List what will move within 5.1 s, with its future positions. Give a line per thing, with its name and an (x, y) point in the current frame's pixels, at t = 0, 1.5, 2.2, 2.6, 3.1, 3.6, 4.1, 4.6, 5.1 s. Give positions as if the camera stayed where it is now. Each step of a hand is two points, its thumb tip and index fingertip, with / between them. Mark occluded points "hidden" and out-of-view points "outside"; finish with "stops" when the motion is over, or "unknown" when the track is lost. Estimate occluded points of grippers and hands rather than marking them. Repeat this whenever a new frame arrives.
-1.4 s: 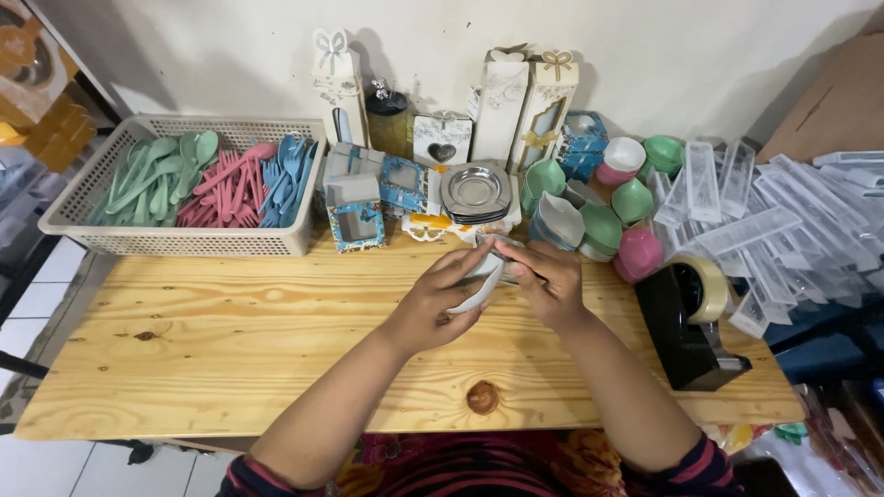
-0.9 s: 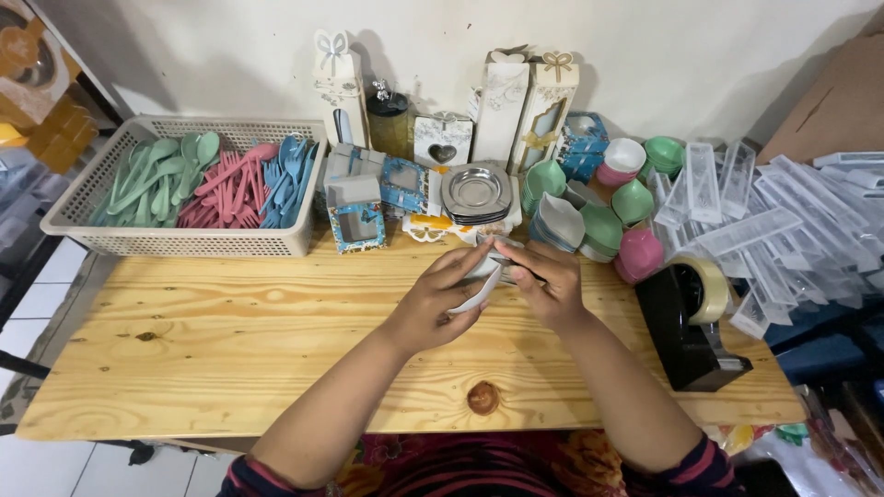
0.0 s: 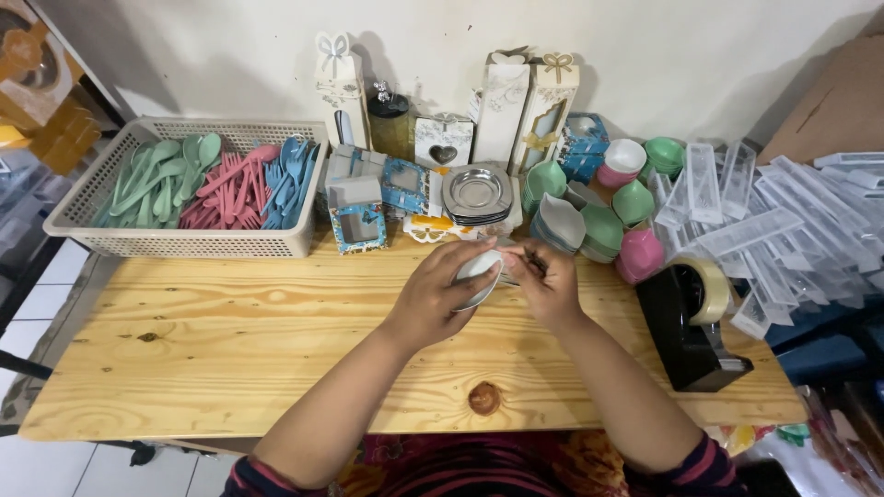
right hand: (504, 256)/(500, 251) (520, 265)/(495, 247) (519, 262)/(495, 246) (516, 267)/(495, 246) (511, 271)/(490, 243) (499, 281)/(497, 254) (525, 272)/(501, 242) (521, 264)/(503, 251) (516, 269)/(502, 249)

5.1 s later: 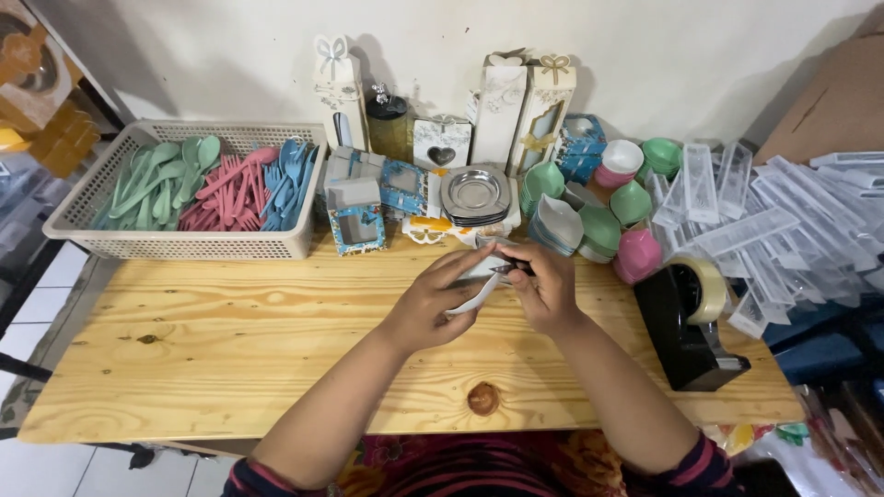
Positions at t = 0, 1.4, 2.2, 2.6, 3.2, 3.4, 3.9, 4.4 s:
white leaf-shaped bowl: (478, 283) (477, 291) (479, 292) (467, 292) (467, 300) (465, 289) (447, 274) (449, 278)
small black thread snips: (512, 266) (544, 252) (525, 254) (499, 284) (492, 290) (508, 278) (483, 273) (485, 271)
left hand: (483, 300)/(496, 290) (488, 307)/(498, 290) (466, 277)/(489, 255) (471, 329)/(487, 271) (492, 331)/(481, 289) (482, 304)/(468, 273) (452, 265)/(442, 263) (452, 262)/(444, 266)
right hand: (514, 269)/(500, 249) (517, 256)/(508, 252) (535, 263)/(509, 233) (501, 293)/(484, 268) (492, 291)/(471, 279) (499, 293)/(486, 259) (491, 282)/(475, 245) (487, 279)/(473, 256)

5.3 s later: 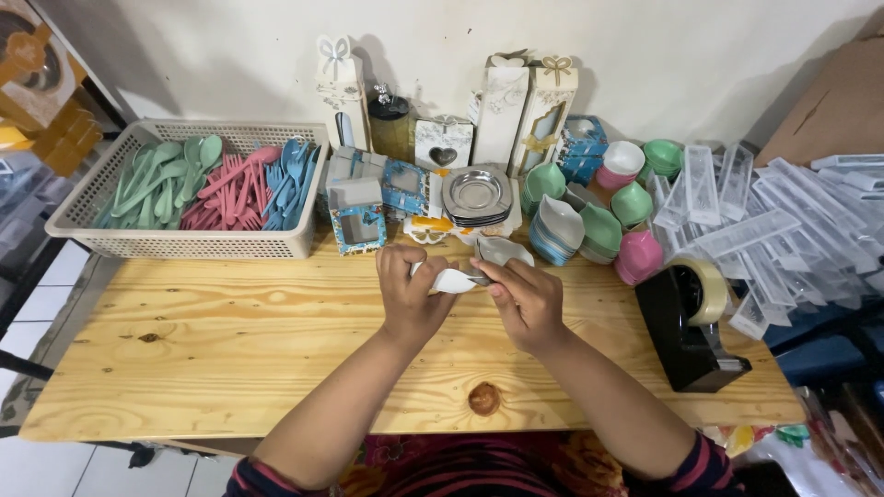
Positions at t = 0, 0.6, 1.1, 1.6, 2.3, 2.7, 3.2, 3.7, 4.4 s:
white leaf-shaped bowl: (449, 280) (452, 281) (454, 282) (457, 283) (464, 302) (466, 306) (465, 296) stops
small black thread snips: (482, 279) (492, 275) (512, 285) (497, 280) (490, 304) (487, 297) (519, 293) (515, 292) (492, 264)
left hand: (455, 261)/(442, 269) (458, 262)/(442, 272) (461, 265)/(448, 271) (472, 285)/(450, 268) (479, 326)/(472, 286) (482, 331)/(477, 289) (478, 319)/(467, 279) (478, 308)/(462, 277) (448, 265)/(478, 260)
right hand: (494, 284)/(475, 263) (507, 275)/(476, 260) (485, 282)/(484, 279) (503, 292)/(481, 260) (499, 309)/(467, 274) (501, 298)/(466, 282) (488, 292)/(485, 293) (478, 301)/(480, 286) (489, 272)/(487, 235)

